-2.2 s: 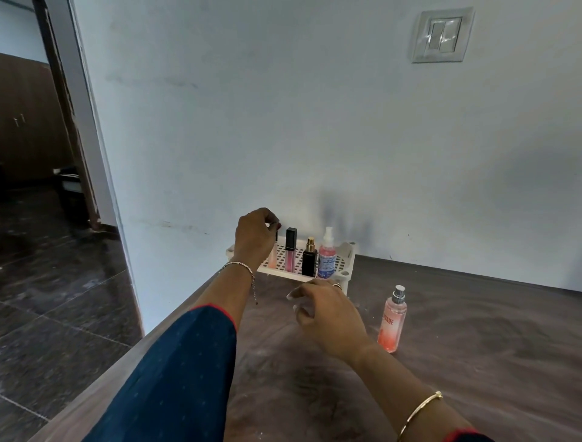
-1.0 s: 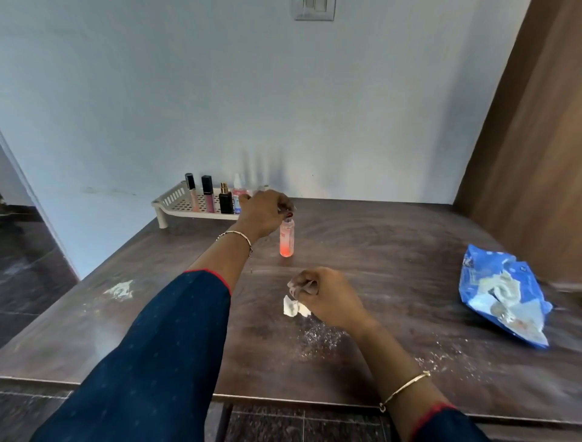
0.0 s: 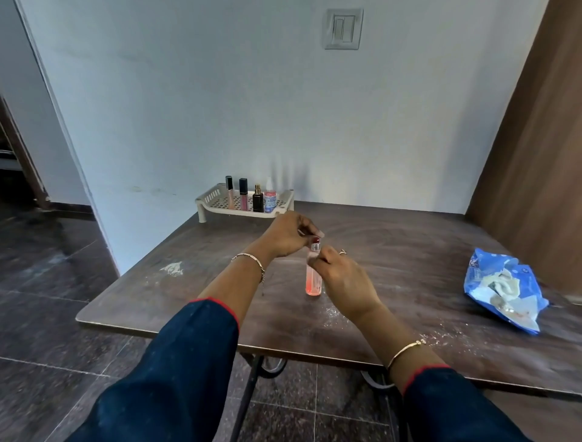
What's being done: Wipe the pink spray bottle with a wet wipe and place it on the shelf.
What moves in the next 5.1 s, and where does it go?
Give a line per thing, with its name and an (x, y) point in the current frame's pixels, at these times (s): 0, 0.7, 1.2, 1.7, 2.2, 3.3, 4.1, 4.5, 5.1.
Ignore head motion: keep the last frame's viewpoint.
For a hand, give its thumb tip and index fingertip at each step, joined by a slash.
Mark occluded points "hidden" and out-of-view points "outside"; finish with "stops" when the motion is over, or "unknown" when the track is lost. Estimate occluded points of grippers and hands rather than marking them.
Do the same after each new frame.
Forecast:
pink spray bottle: (314, 271) (320, 270) (326, 264) (328, 271) (333, 272) (338, 270) (348, 269) stops
crumpled white wet wipe: (314, 255) (317, 271) (319, 282) hidden hidden hidden (352, 252) (343, 285) (357, 263)
left hand: (315, 240)/(318, 235) (320, 239)/(321, 235) (334, 242)/(326, 240) (336, 243)/(328, 239) (336, 241)/(329, 238) (354, 241)/(340, 241) (353, 240)/(355, 236) (356, 241)/(357, 236) (358, 238)/(357, 235)
right hand: (327, 280)/(314, 267) (335, 271)/(323, 262) (339, 301)/(329, 294) (343, 276)/(331, 268) (344, 265)/(330, 255) (358, 269)/(343, 258) (361, 271)/(350, 262) (359, 288)/(342, 285) (359, 262)/(353, 259)

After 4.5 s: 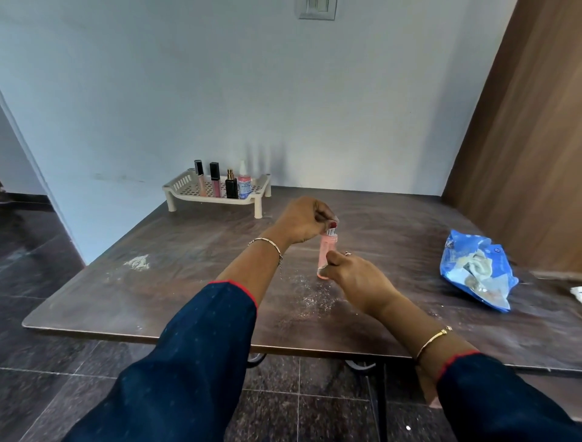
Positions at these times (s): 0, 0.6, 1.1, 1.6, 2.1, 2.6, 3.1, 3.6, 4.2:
crumpled white wet wipe: (321, 272) (334, 250) (329, 285) (334, 245) (334, 249) (326, 273) (327, 253) (336, 236) (337, 241)
left hand: (334, 227)/(334, 221) (336, 224)/(335, 220) (336, 225)/(335, 223) (336, 225)/(334, 223) (337, 222)/(333, 221) (336, 222)/(330, 224) (346, 225)/(340, 225) (338, 224)/(335, 224) (329, 227)/(327, 224)
right hand: (337, 275)/(319, 273) (337, 248)/(331, 246) (329, 276)/(322, 277) (342, 243)/(332, 243) (342, 254)/(339, 250) (338, 280)/(330, 274) (341, 263)/(333, 257) (354, 252)/(342, 242) (354, 255)/(340, 246)

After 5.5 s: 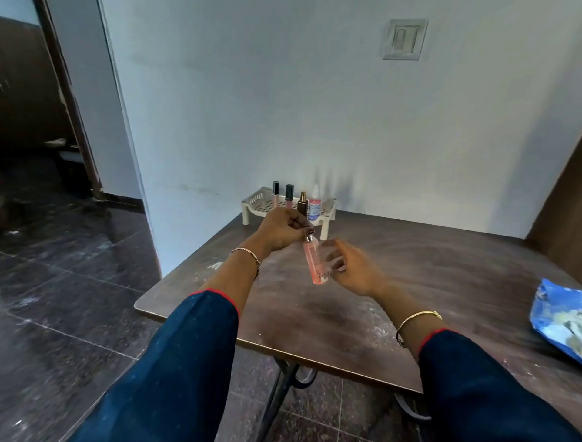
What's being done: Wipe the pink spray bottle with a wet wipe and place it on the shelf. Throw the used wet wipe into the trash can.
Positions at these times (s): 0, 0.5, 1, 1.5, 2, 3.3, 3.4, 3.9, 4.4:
pink spray bottle: (315, 259) (295, 252) (295, 247) (290, 238) (263, 184) (266, 197) stops
left hand: (310, 233)/(306, 228) (289, 228)/(286, 224) (289, 219)/(285, 216) (288, 208)/(283, 206) (257, 160)/(255, 162) (267, 178)/(266, 172) (267, 175)/(266, 166) (297, 196)/(299, 191) (329, 277)/(329, 264)
right hand: (329, 271)/(322, 249) (330, 274)/(334, 268) (326, 284)/(327, 249) (330, 232)/(325, 233) (321, 219)/(313, 216) (317, 218)/(314, 213) (320, 219)/(315, 215) (333, 247)/(330, 240) (339, 279)/(346, 272)

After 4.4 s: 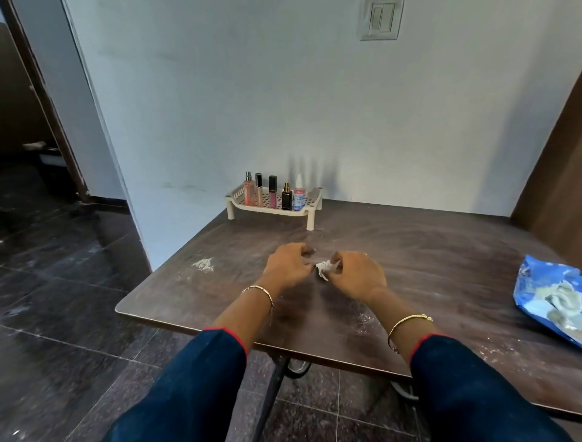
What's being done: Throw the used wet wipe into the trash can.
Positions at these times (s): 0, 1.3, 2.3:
crumpled white wet wipe: (324, 269) outside outside
left hand: (314, 267)/(314, 254) (566, 375)/(578, 371) outside
right hand: (324, 268)/(331, 261) outside outside

